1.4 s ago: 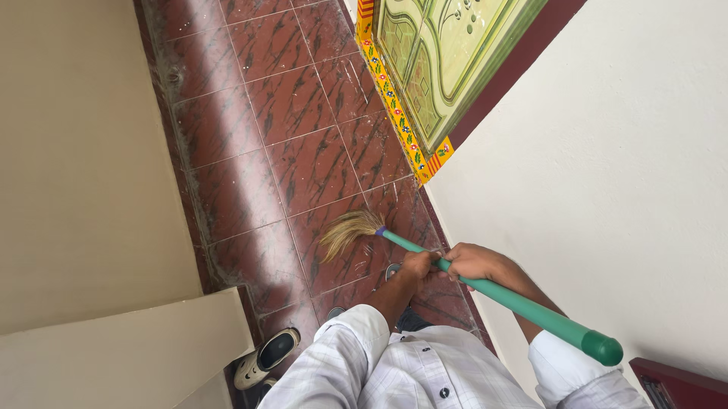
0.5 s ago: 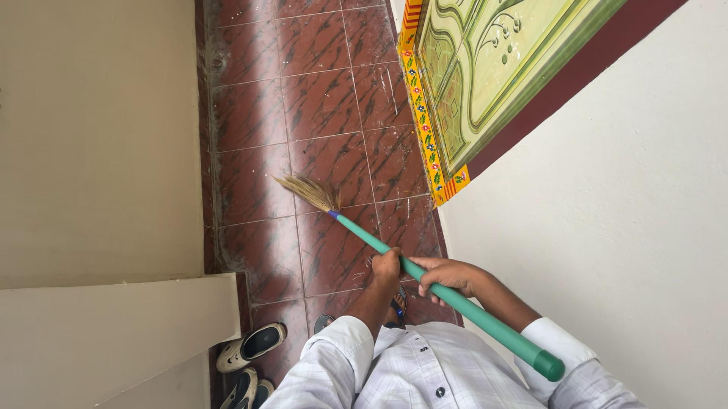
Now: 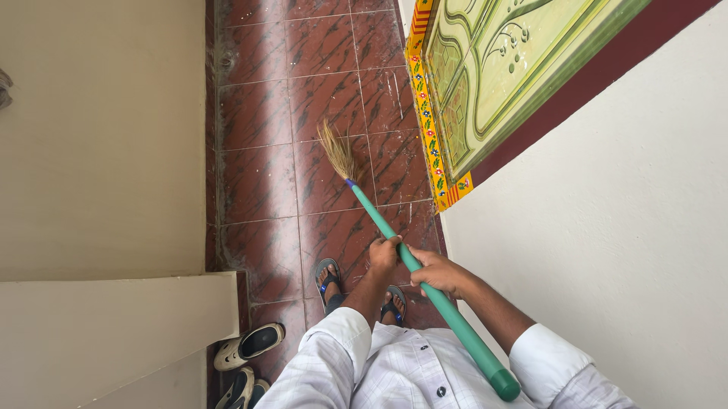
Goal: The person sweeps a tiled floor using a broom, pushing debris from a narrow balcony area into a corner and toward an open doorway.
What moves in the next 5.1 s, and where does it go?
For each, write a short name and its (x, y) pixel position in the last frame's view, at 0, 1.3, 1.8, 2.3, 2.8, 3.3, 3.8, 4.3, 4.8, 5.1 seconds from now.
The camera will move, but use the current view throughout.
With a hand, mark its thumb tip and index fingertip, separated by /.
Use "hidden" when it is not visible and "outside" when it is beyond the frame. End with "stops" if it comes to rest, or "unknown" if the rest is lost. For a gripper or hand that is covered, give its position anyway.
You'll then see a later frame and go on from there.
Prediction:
grass broom with green handle: (375, 216) (274, 202) (266, 217) (273, 173) (290, 191) (282, 179) (298, 182) (306, 160) (347, 205) (329, 198)
left hand: (399, 235)/(398, 240) (306, 218)/(309, 222) (303, 220)/(308, 223) (303, 190)/(304, 196) (318, 203)/(320, 209) (318, 197)/(318, 205) (327, 196)/(330, 204) (304, 187)/(305, 187) (323, 234)/(324, 236) (309, 229)/(309, 232)
right hand: (415, 283)/(403, 248) (309, 243)/(300, 223) (302, 233)/(297, 232) (294, 210)/(291, 206) (310, 225)/(308, 220) (308, 219)/(309, 216) (318, 208)/(317, 209) (317, 193)/(316, 196) (328, 213)/(323, 221) (314, 208)/(314, 213)

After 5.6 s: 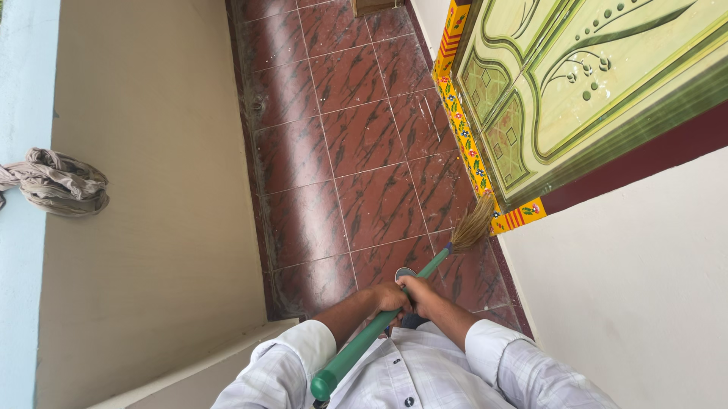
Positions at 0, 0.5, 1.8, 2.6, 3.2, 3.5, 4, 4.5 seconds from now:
grass broom with green handle: (430, 267) (401, 235) (401, 220) (386, 186) (362, 199) (380, 178) (409, 200) (415, 181)
left hand: (409, 309)/(405, 311) (387, 286)/(386, 281) (371, 242)/(369, 247) (364, 231)/(367, 232) (359, 237)/(361, 242) (377, 223)/(378, 223) (406, 230)/(408, 237) (407, 220)/(409, 226)
right hand: (399, 282)/(398, 287) (378, 256)/(383, 259) (369, 229)/(372, 240) (362, 214)/(364, 213) (350, 223)/(348, 223) (369, 211)/(367, 206) (396, 224)/(396, 228) (400, 208)/(406, 206)

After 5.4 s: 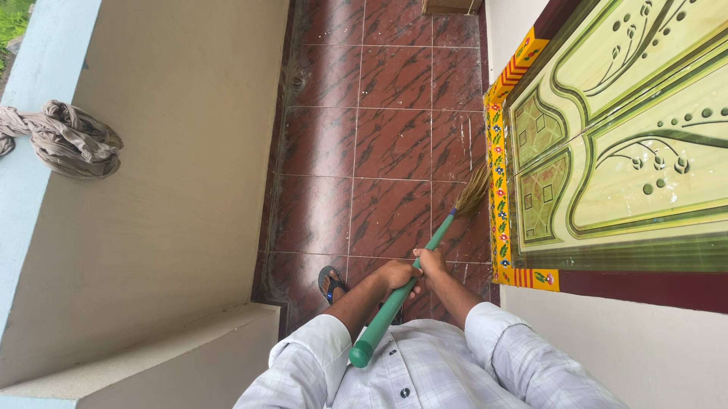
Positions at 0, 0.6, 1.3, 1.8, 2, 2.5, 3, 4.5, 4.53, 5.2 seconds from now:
grass broom with green handle: (438, 235) (425, 218) (411, 218) (421, 238) (404, 230) (416, 227) (384, 222) (359, 213) (357, 216) (304, 175)
left hand: (420, 272)/(420, 280) (419, 266)/(418, 272) (406, 268)/(404, 276) (407, 271)/(409, 278) (399, 272)/(400, 281) (402, 273)/(402, 282) (380, 270)/(382, 277) (332, 253)/(328, 261) (329, 254)/(326, 262) (279, 219)/(275, 230)
right hand: (417, 250)/(420, 252) (411, 234)/(416, 237) (398, 234)/(402, 235) (404, 248)/(405, 251) (391, 243)/(393, 244) (402, 243)/(404, 245) (375, 242)/(377, 243) (343, 231)/(346, 234) (341, 233)/(343, 235) (293, 198)/(297, 200)

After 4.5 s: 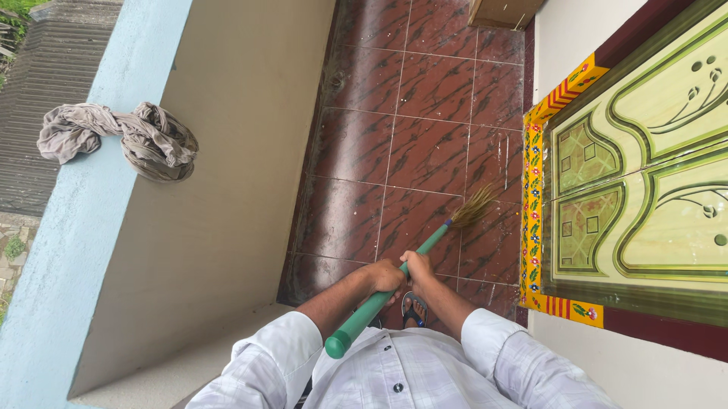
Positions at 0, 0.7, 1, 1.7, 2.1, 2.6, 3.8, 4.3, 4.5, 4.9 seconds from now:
grass broom with green handle: (428, 243) (378, 197) (392, 216) (385, 186) (440, 205) (437, 187) (486, 140) (476, 138) (478, 122) (473, 150)
left hand: (404, 283)/(401, 291) (357, 244)/(351, 254) (361, 249)/(355, 259) (357, 231)/(356, 239) (409, 241)/(409, 244) (427, 222)/(427, 228) (465, 174)/(464, 180) (460, 160)/(456, 168) (465, 156)/(461, 162) (455, 169)/(451, 177)
right hand: (403, 256)/(404, 258) (359, 217)/(362, 219) (372, 227)/(373, 231) (365, 207)/(371, 208) (413, 220)/(412, 225) (419, 210)/(421, 211) (460, 164)/(461, 167) (451, 155)/(453, 158) (455, 148)/(457, 150) (449, 164)/(449, 168)

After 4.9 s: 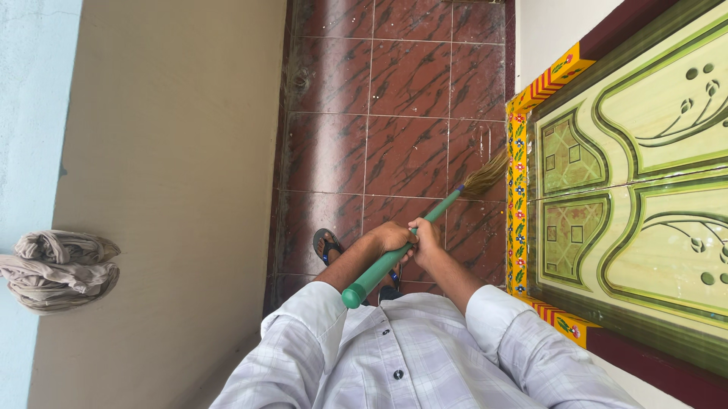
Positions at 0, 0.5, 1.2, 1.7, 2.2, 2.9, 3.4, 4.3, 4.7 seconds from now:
grass broom with green handle: (437, 210) (411, 193) (407, 214) (420, 200) (397, 211) (392, 232) (346, 173) (304, 184) (315, 141)
left hand: (416, 239)/(413, 247) (401, 240)/(400, 246) (393, 258)/(394, 263) (400, 257)/(399, 261) (382, 255)/(382, 261) (363, 260)/(361, 267) (323, 226)/(326, 232) (276, 218)/(274, 224) (285, 198)/(286, 202)
right hand: (413, 222)/(413, 225) (393, 218)/(395, 218) (386, 238)/(387, 242) (395, 231)/(401, 232) (375, 234)/(375, 240) (362, 244)/(365, 236) (323, 204)/(327, 191) (286, 199)/(289, 194) (299, 175)/(302, 163)

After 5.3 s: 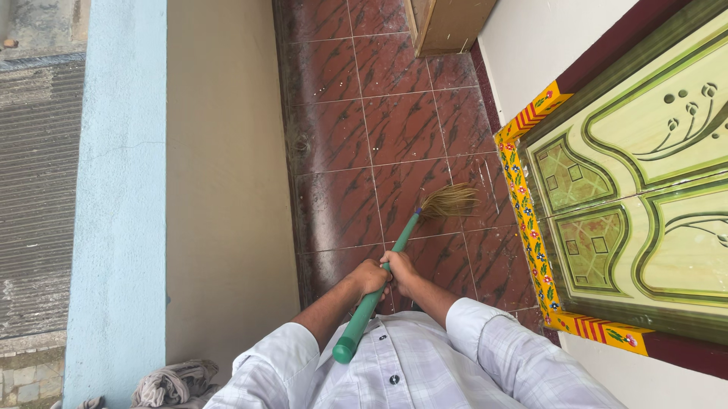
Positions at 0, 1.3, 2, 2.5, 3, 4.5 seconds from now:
grass broom with green handle: (404, 235) (449, 178) (466, 186) (486, 173) (475, 144) (492, 135)
left hand: (390, 275)/(390, 281) (438, 221)/(439, 225) (450, 215)/(454, 225) (470, 201)/(471, 212) (465, 188)/(468, 196) (487, 167)/(490, 176)
right hand: (384, 259)/(384, 262) (429, 205)/(435, 205) (443, 207)/(447, 210) (464, 193)/(465, 199) (462, 175)/(462, 179) (479, 159)/(480, 162)

